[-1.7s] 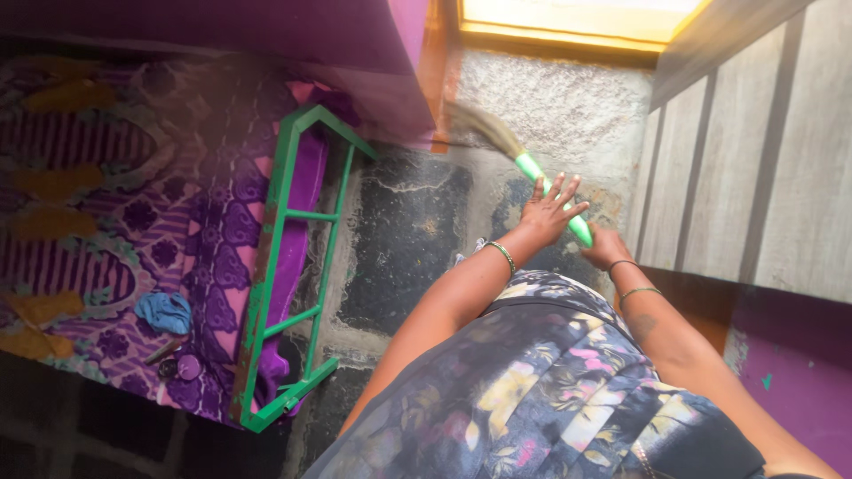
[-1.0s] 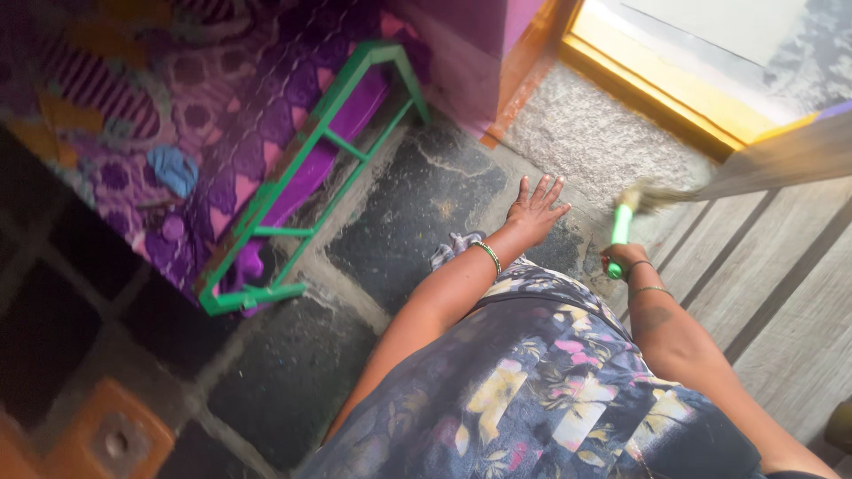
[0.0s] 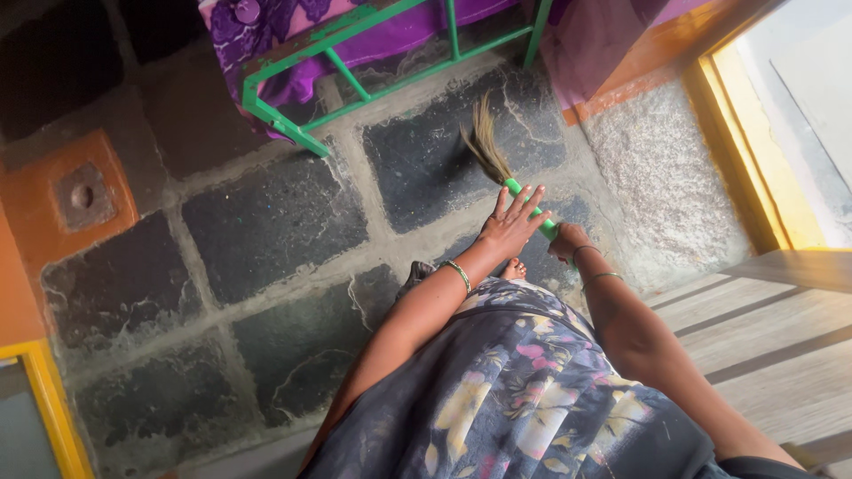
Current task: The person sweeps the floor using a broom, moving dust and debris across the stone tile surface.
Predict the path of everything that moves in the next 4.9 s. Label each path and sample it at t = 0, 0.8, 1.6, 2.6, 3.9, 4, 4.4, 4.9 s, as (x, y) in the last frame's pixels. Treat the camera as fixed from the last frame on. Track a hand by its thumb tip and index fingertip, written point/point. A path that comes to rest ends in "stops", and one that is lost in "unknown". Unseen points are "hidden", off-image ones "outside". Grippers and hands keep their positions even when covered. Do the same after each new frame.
grass broom with green handle: (510, 182) (423, 209) (408, 231) (383, 247) (405, 262) (391, 278) (394, 318) (337, 277)
left hand: (517, 234)/(548, 211) (431, 271)/(453, 248) (452, 274)/(475, 252) (431, 303)/(439, 277) (436, 328)/(444, 300) (431, 329)/(438, 303) (400, 336)/(405, 308) (341, 334)/(344, 307)
right hand: (551, 251)/(555, 248) (450, 268)/(454, 272) (467, 293)/(470, 283) (461, 303)/(450, 291) (479, 328)/(464, 308) (476, 328)/(460, 316) (477, 320)/(459, 322) (411, 321)/(398, 309)

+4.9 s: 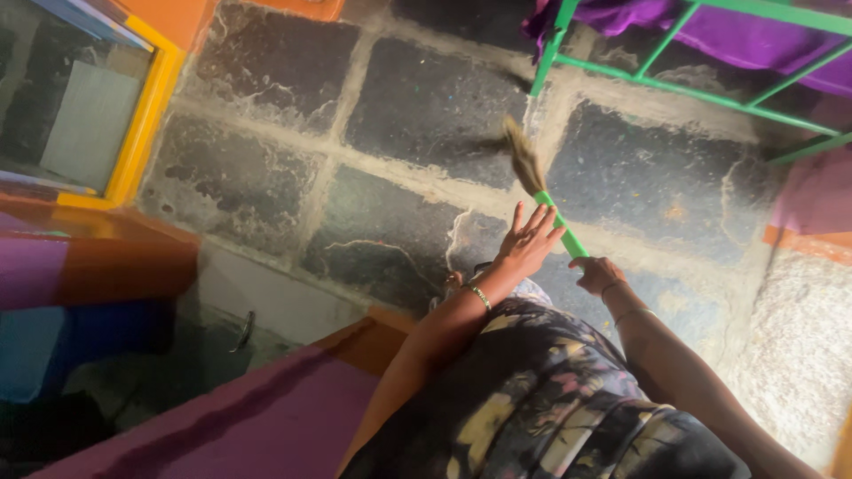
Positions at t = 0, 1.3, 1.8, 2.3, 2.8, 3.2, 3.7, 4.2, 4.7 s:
grass broom with green handle: (542, 197) (436, 115) (387, 152) (447, 54) (367, 99) (368, 67) (307, 45) (314, 60) outside
left hand: (538, 244)/(561, 224) (430, 181)/(449, 161) (407, 148)/(421, 109) (397, 99)/(415, 73) (380, 81)/(404, 64) (342, 69)/(365, 55) (300, 65)/(323, 52) (279, 61)/(300, 45) (299, 15)/outside
right hand: (577, 283)/(569, 265) (474, 195)/(465, 182) (461, 167)/(445, 169) (454, 117)/(453, 106) (430, 130)/(414, 130) (412, 124)/(401, 119) (341, 111)/(339, 95) (351, 110)/(343, 108) (335, 64)/(348, 50)

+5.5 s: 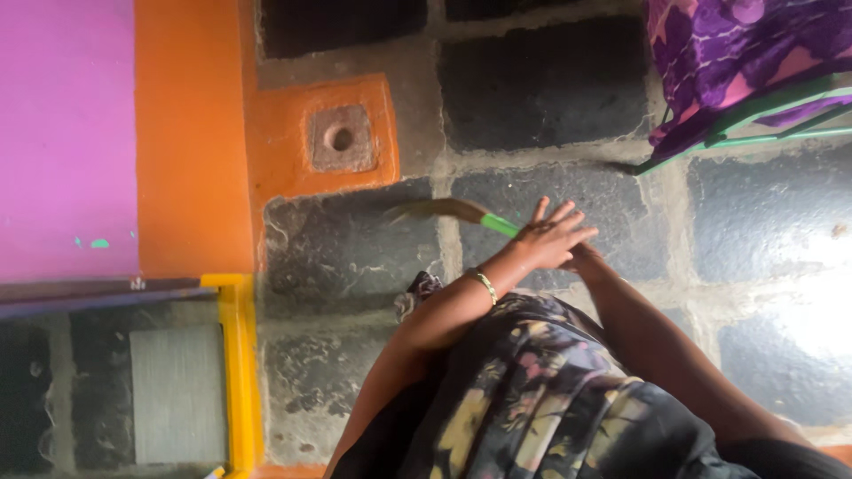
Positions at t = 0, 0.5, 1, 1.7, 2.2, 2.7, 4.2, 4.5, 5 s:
grass broom with green handle: (489, 220) (572, 206) (488, 242) (578, 369) (474, 379) (538, 370) (342, 232) (300, 228) (383, 188)
left hand: (567, 257)/(595, 229) (521, 262)/(556, 242) (498, 320)/(539, 310) (507, 453)/(546, 465) (480, 452)/(517, 457) (419, 421)/(451, 417) (298, 332)/(322, 314) (309, 270)/(330, 249) (347, 228)/(370, 210)
right hand: (545, 253)/(535, 236) (531, 268)/(537, 255) (498, 324)/(499, 312) (506, 436)/(521, 441) (485, 477)/(481, 453) (477, 419)/(494, 421) (339, 323)/(352, 303) (348, 284)/(337, 279) (393, 261)/(389, 245)

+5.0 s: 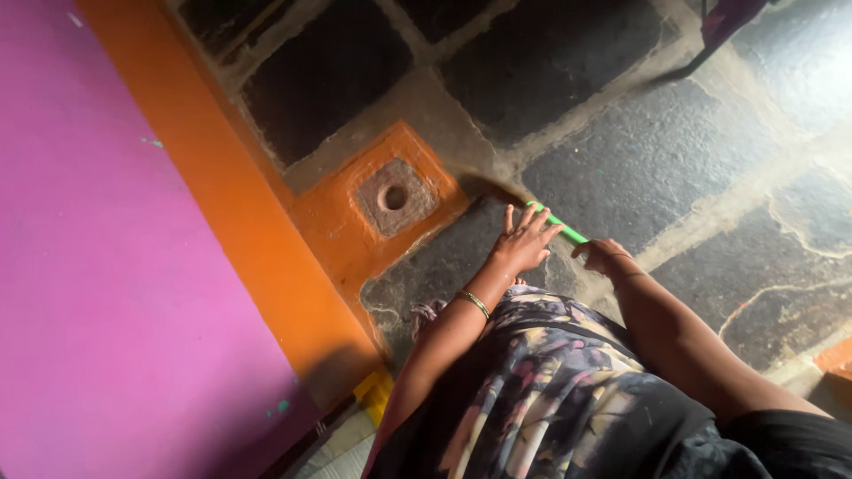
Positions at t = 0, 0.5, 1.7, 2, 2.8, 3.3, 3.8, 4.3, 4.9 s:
grass broom with green handle: (530, 205) (599, 142) (598, 151) (597, 76) (709, 161) (793, 260) (756, 213) outside (822, 200)
left hand: (546, 255)/(561, 225) (525, 215)/(549, 193) (506, 176)/(533, 163) (553, 145)/(578, 135) (668, 158)/(700, 166) (694, 221)/(716, 243) (731, 176)/(747, 200) (782, 135)/(804, 160) outside
right hand: (588, 266)/(568, 254) (561, 219)/(565, 205) (544, 203)/(553, 194) (579, 166)/(575, 152) (658, 215)/(663, 204) (671, 267)/(704, 284) (735, 175)/(736, 179) (806, 145)/(812, 144) (811, 157)/(813, 159)

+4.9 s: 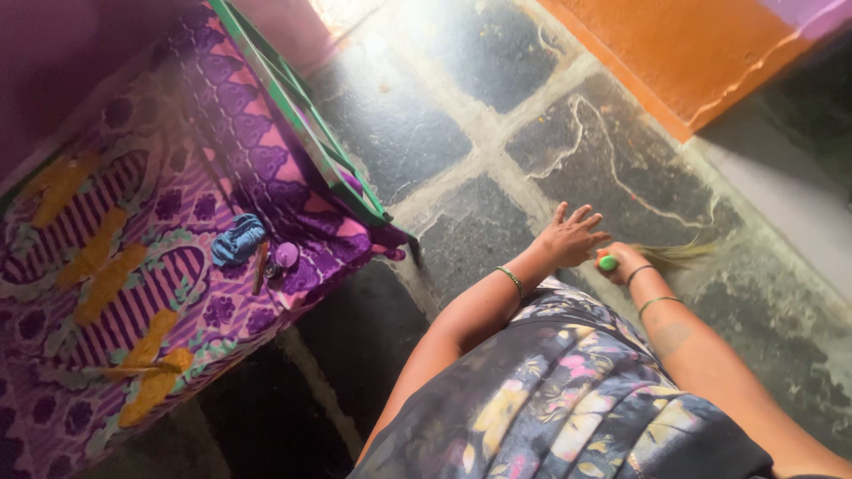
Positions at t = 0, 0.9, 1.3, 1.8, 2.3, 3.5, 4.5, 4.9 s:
grass broom with green handle: (636, 255) (678, 111) (586, 105) (570, 43) (529, 71) (426, 35) (390, 34) (386, 33)
left hand: (590, 256)/(611, 235) (624, 153)/(643, 130) (604, 145)/(617, 124) (581, 116)/(593, 94) (526, 94)/(539, 75) (437, 48)/(442, 28) (424, 47)/(419, 28) (423, 49)/(420, 29)
right hand: (586, 254)/(588, 252) (643, 153)/(647, 153) (589, 149)/(588, 154) (586, 109)/(590, 100) (518, 111)/(517, 112) (445, 66)/(443, 70) (422, 65)/(425, 69) (420, 65)/(427, 69)

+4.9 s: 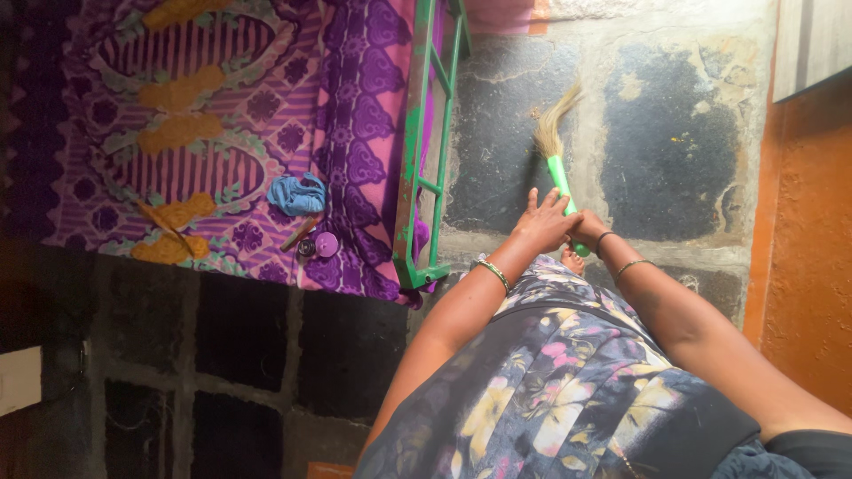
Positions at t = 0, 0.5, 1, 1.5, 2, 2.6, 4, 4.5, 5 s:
grass broom with green handle: (554, 162) (539, 144) (531, 173) (560, 157) (587, 177) (608, 163) (638, 139) (779, 155) (713, 105)
left hand: (564, 238)/(580, 213) (563, 242)/(588, 202) (556, 242)/(570, 206) (597, 241)/(617, 204) (630, 236)/(652, 199) (651, 228)/(669, 196) (653, 220)/(667, 187) (687, 208)/(713, 178) (703, 161)/(730, 131)
right hand: (555, 222)/(559, 229) (548, 231)/(558, 201) (553, 239)/(555, 213) (593, 232)/(595, 206) (638, 246)/(623, 232) (664, 241)/(650, 225) (682, 225)/(688, 194) (743, 231)/(750, 232) (709, 187)/(714, 185)

